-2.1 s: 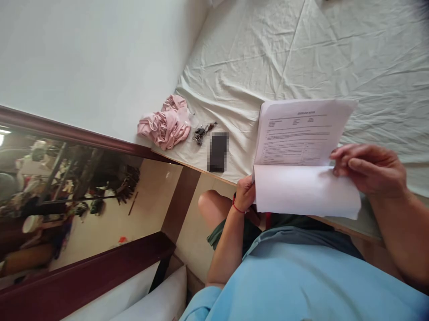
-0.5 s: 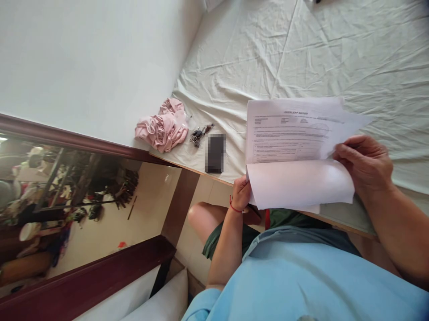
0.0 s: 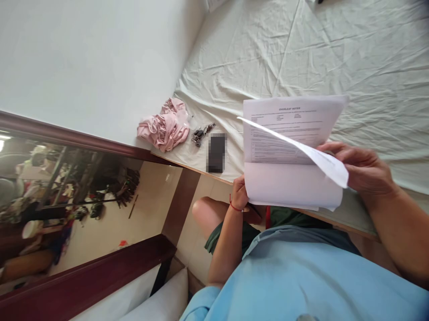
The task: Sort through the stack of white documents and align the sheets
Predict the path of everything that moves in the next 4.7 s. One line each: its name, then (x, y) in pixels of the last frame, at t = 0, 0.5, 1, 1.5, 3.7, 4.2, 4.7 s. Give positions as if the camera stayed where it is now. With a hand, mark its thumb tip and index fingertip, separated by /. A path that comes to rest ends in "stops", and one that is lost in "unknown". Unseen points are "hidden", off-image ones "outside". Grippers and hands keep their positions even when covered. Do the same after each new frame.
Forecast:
stack of white documents: (292, 155) (286, 173) (297, 159) (299, 160) (287, 168) (289, 160) (292, 162)
right hand: (338, 168)/(336, 165) (346, 196)/(336, 202) (328, 146)/(337, 140) (323, 149)/(333, 149) (354, 165)/(339, 184) (348, 155)/(338, 162) (325, 145)/(328, 138)

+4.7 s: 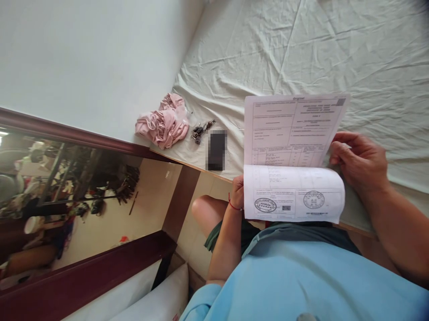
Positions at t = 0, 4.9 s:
right hand: (328, 143)/(332, 136) (326, 151)/(338, 152)

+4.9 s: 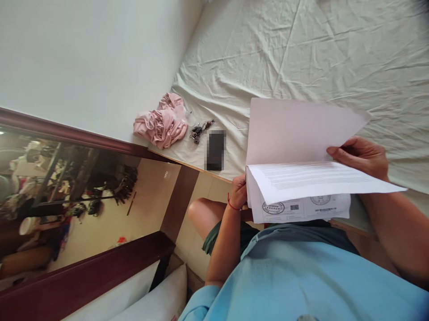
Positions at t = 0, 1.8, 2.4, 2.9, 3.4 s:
stack of white documents: (300, 162) (285, 155) (293, 158) (292, 155) (286, 159)
right hand: (325, 151)/(337, 152) (329, 166)/(331, 154) (346, 140)/(356, 147) (341, 142)/(360, 141) (356, 155)/(361, 152)

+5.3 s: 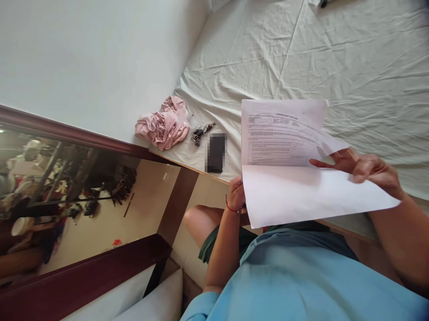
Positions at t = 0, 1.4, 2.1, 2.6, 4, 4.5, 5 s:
stack of white documents: (292, 164) (300, 184) (301, 198) (303, 202) (299, 196) (292, 181) (289, 180)
left hand: (254, 180)/(249, 190) (261, 195)/(263, 200) (256, 197)/(253, 190) (262, 165)/(262, 164) (259, 158)/(257, 166) (258, 149)/(253, 154) (257, 145)/(255, 151)
right hand: (355, 179)/(359, 182) (331, 149)/(330, 140) (321, 159)/(321, 154) (320, 165)/(319, 159) unknown

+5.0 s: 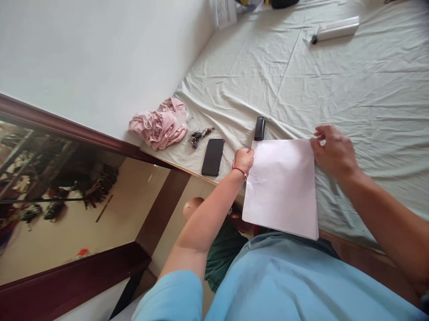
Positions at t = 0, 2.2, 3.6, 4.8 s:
stack of white documents: (282, 186) (283, 196) (284, 185) (289, 172)
left hand: (254, 152)/(252, 157) (222, 158)/(203, 150) (247, 176)/(253, 178) (241, 173)/(243, 174)
right hand: (312, 141)/(310, 133) (296, 160)/(301, 166) (305, 154)/(301, 155) (305, 155)/(308, 158)

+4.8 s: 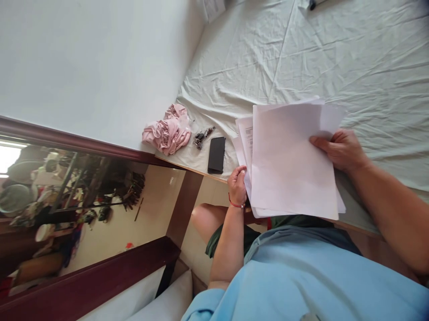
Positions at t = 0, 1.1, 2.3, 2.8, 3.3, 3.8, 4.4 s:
stack of white documents: (292, 160) (293, 153) (289, 162) (288, 163) (291, 152) (295, 154) (309, 153)
left hand: (243, 167)/(247, 168) (247, 168)/(233, 160) (251, 171)/(251, 170) (252, 170)/(247, 173) (247, 170)/(238, 169) (249, 170)/(250, 168) (249, 171)/(250, 169)
right hand: (306, 141)/(313, 143) (313, 136)/(319, 131) (307, 142)/(312, 146) (306, 143)/(309, 144) (316, 131)/(324, 131) (319, 132)/(323, 129) (326, 128)/(329, 121)

